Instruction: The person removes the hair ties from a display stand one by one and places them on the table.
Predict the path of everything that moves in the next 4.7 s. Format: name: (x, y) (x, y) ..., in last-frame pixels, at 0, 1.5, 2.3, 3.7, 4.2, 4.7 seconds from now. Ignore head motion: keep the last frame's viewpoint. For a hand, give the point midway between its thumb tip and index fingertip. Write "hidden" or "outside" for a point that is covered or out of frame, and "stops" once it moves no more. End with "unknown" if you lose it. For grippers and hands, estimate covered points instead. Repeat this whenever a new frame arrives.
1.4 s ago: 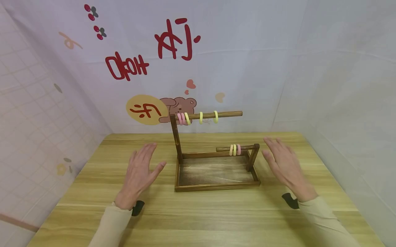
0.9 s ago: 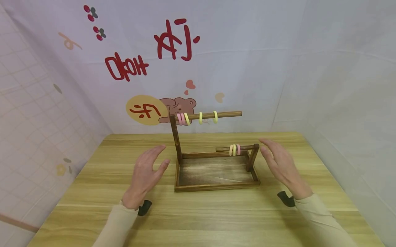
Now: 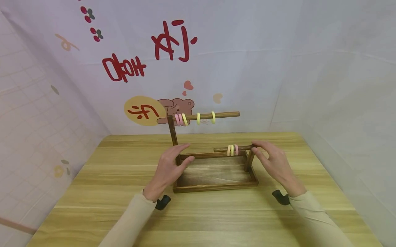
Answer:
peach hair tie: (229, 150) (229, 150) (229, 150) (222, 149) (219, 149) (211, 151)
left hand: (193, 152) (231, 148) (232, 151) (225, 149) (222, 150) (213, 153)

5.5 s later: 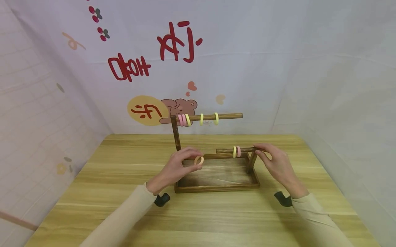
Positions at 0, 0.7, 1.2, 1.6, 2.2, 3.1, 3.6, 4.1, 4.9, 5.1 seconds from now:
peach hair tie: (199, 161) (190, 169) (183, 177) (177, 185) (173, 198) (172, 205) stops
left hand: (203, 163) (194, 172) (187, 180) (179, 188) (175, 202) (175, 208) (185, 189) (206, 171) (228, 154) (230, 153)

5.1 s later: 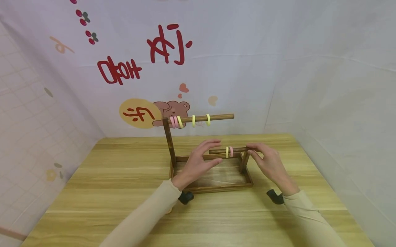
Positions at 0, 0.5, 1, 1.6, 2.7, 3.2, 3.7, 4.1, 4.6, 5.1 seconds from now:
yellow hair tie: (227, 152) (227, 152) (227, 152) (227, 152) (223, 151) (219, 151) (215, 151) (210, 152) (204, 155) (200, 160)
left hand: (223, 153) (227, 151) (229, 151) (229, 153) (225, 152) (222, 152) (218, 153) (214, 153) (209, 156) (204, 162)

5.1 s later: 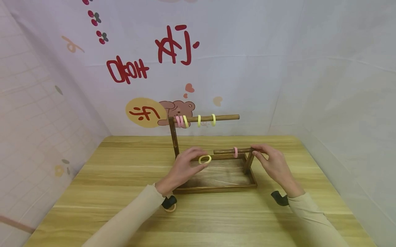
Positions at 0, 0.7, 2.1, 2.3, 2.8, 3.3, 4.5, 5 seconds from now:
yellow hair tie: (205, 159) (196, 174) (184, 199) (184, 201) (183, 205) stops
left hand: (209, 161) (199, 177) (187, 202) (186, 204) (187, 207) (193, 196) (233, 153) (237, 152)

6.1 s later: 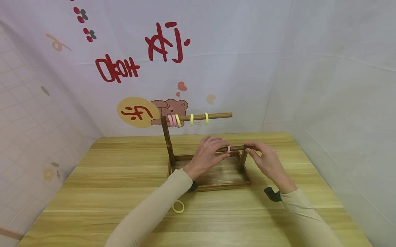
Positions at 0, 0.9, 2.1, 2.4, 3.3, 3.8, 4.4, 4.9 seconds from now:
pink hair tie: (228, 150) (225, 149) (221, 149) (219, 149) (214, 149) (211, 149) (207, 150) (202, 155)
left hand: (231, 151) (227, 150) (222, 150) (220, 150) (216, 150) (214, 151) (209, 151) (204, 157)

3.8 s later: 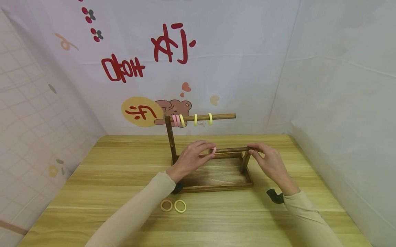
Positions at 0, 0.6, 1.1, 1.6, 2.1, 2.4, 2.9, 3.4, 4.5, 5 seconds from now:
pink hair tie: (214, 151) (210, 152) (205, 157) (201, 163) (198, 171) (197, 179) (194, 189) (193, 196) (193, 204) (194, 206)
left hand: (217, 152) (212, 153) (207, 159) (204, 165) (201, 174) (198, 183) (196, 193) (196, 200) (197, 210) (197, 204)

